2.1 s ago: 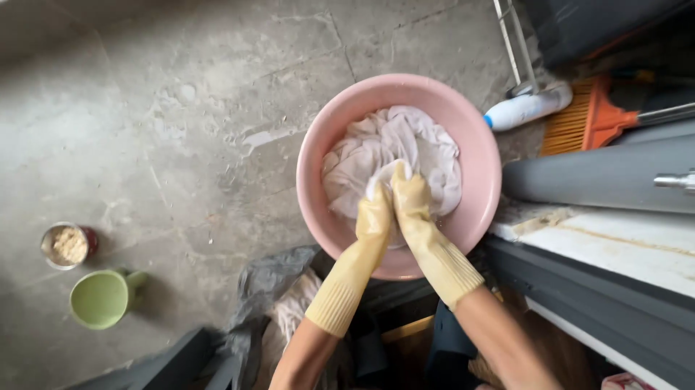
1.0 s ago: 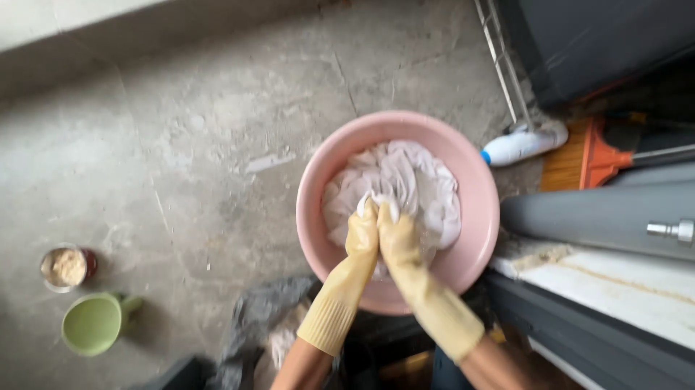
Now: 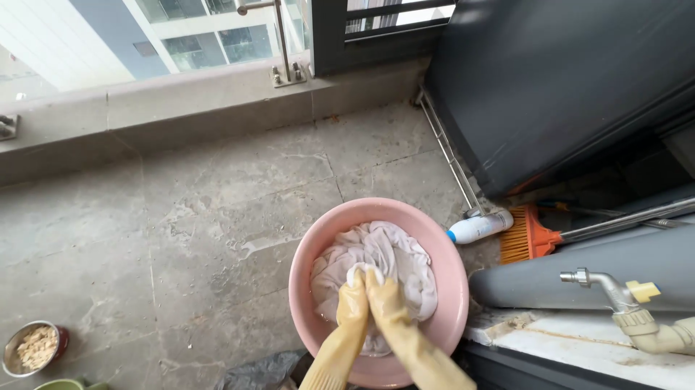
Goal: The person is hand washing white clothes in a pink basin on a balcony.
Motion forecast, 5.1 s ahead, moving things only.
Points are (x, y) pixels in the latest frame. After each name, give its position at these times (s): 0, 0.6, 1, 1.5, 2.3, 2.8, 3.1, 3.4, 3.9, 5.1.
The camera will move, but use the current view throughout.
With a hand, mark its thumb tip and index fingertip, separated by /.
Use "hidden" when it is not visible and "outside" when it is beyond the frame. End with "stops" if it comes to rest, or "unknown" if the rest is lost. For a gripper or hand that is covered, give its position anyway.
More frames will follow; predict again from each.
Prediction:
wet white garment: (371, 269) (377, 284) (381, 284) (378, 303) (377, 284) (383, 289) (375, 282) (379, 294) stops
left hand: (361, 270)/(372, 277) (344, 258)/(345, 260) (324, 258)/(325, 234) (279, 282)/(292, 231) (335, 253)/(345, 250) (360, 298)/(371, 289) (354, 278)/(376, 281) (357, 292)/(374, 288) (355, 276)/(346, 283) (362, 290)/(363, 293)
right hand: (372, 265)/(382, 279) (406, 252)/(409, 251) (430, 248)/(437, 234) (447, 272)/(450, 231) (408, 269)/(398, 267) (403, 269)/(390, 264) (430, 277)/(429, 265) (394, 299)/(386, 291) (422, 281)/(428, 275) (410, 283)/(422, 286)

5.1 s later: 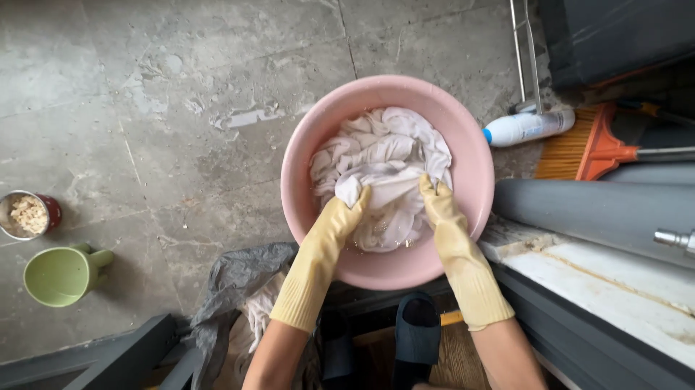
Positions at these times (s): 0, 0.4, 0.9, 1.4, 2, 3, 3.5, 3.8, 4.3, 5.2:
wet white garment: (386, 184) (384, 170) (385, 175) (387, 173) (384, 165) (383, 175) (378, 174) (381, 173) (395, 184) (388, 229)
left hand: (365, 186)/(366, 187) (381, 187)/(378, 184) (385, 180)/(380, 192) (382, 174)/(384, 185) (390, 174)/(383, 180) (383, 178)/(383, 189) (376, 184)/(374, 192) (381, 181)/(375, 194) (371, 187)/(367, 177) (331, 213)/(350, 182)
right hand: (420, 178)/(432, 180) (386, 181)/(393, 187) (392, 202)/(393, 198) (390, 190)/(394, 193) (396, 177)/(392, 187) (390, 186)/(392, 192) (396, 208)/(391, 194) (393, 192)/(393, 187) (441, 186)/(448, 185) (430, 196)/(448, 163)

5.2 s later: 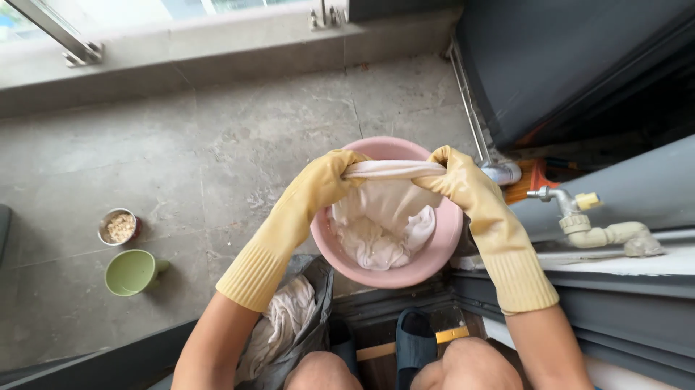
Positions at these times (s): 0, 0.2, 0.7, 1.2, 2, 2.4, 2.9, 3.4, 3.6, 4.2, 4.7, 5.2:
wet white garment: (386, 203) (386, 201) (382, 195) (379, 203) (382, 180) (385, 144) (379, 211) (380, 200) (381, 204) (378, 198) (376, 206) (379, 212)
left hand: (352, 186)/(364, 168) (357, 168)/(364, 149) (342, 175)/(335, 160) (331, 180)/(335, 161) (309, 132)/(314, 122) (300, 100)/(305, 66) (356, 252)/(367, 237) (369, 217)/(371, 189) (373, 223)/(373, 196) (367, 216)/(370, 195) (370, 213)/(361, 186) (373, 221)/(365, 191)
right hand: (410, 180)/(422, 167) (408, 183)/(423, 161) (426, 165)/(443, 157) (433, 189)/(445, 174) (466, 147)/(461, 137) (496, 110)/(490, 87) (413, 257)/(409, 236) (375, 233)/(381, 200) (376, 227)/(385, 199) (385, 216)/(387, 199) (366, 206)/(374, 182) (376, 210)/(374, 191)

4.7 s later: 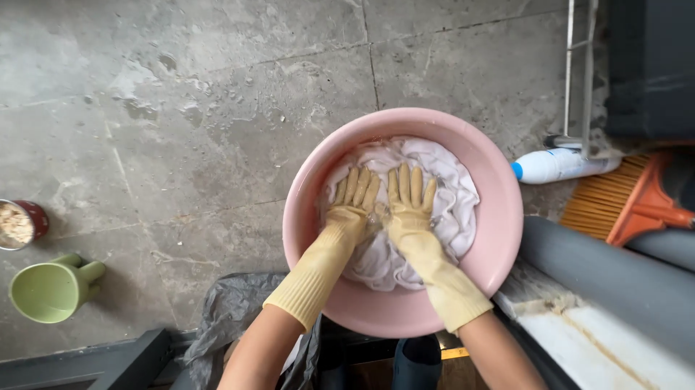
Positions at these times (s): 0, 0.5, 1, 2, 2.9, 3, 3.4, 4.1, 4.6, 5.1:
wet white garment: (391, 206) (395, 219) (388, 265) (393, 242) (404, 234) (402, 238) (402, 233) (393, 221) (387, 229) (386, 229)
left hand: (382, 215)/(373, 175) (386, 230)/(378, 185) (377, 302)/(356, 255) (354, 235)/(365, 224) (364, 206)/(343, 193) (358, 205)/(346, 198) (379, 229)/(355, 211) (383, 245)/(377, 232) (370, 245)/(378, 259) (379, 247)/(387, 254)
right hand: (378, 204)/(392, 170) (392, 216)/(391, 188) (406, 280)/(410, 273) (384, 271)/(410, 249) (449, 245)/(442, 242) (452, 244)/(444, 237) (433, 221)/(443, 216) (421, 236)/(431, 231) (384, 249)/(383, 254) (386, 248)/(388, 251)

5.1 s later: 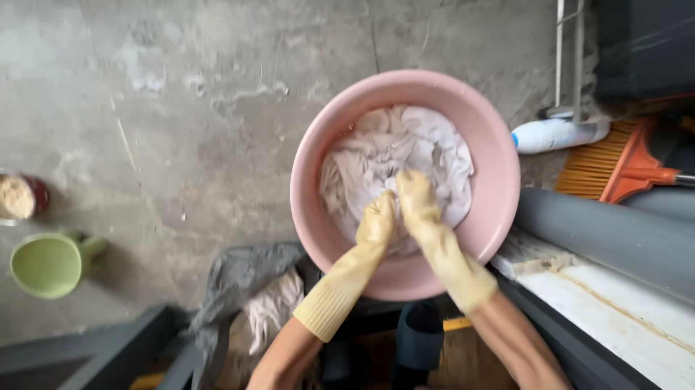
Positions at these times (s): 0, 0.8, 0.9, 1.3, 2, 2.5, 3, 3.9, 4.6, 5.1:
wet white garment: (391, 175) (395, 178) (397, 177) (403, 180) (431, 235) (454, 257) (466, 250) (395, 177) (395, 174) (389, 183)
left hand: (384, 189)/(391, 200) (383, 185)/(391, 195) (383, 184)/(390, 196) (356, 184)/(363, 184) (389, 186)/(380, 169) (462, 190)/(482, 145) (433, 246)/(450, 211) (365, 158)/(357, 169) (375, 154)/(363, 161) (379, 158)/(366, 165)
right hand: (390, 195)/(392, 200) (395, 188)/(394, 190) (403, 182)/(400, 184) (454, 187)/(459, 189) (517, 271)/(475, 218) (522, 260)/(526, 177) (535, 213)/(540, 197) (415, 155)/(429, 162) (403, 151)/(418, 155) (393, 160)/(404, 163)

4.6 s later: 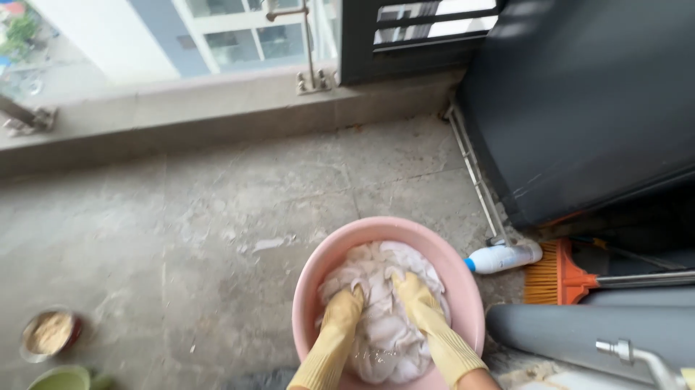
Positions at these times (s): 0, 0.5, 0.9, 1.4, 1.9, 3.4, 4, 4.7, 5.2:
wet white garment: (381, 307) (378, 316) (381, 296) (386, 302) (386, 323) (400, 310) (407, 349) (386, 324) (404, 307)
left hand: (362, 289)/(353, 296) (366, 292)/(356, 299) (369, 284)/(360, 287) (369, 300)/(375, 310) (373, 302)/(389, 311) (335, 286)/(345, 314) (419, 365)/(417, 316) (357, 290)/(355, 285) (336, 269)/(332, 266)
right hand: (384, 285)/(398, 287) (379, 293)/(390, 296) (379, 277)/(385, 280) (431, 269)/(424, 267) (413, 299)/(406, 304) (445, 273)/(458, 276) (407, 349)/(406, 339) (413, 340)/(406, 331) (485, 281)/(472, 277)

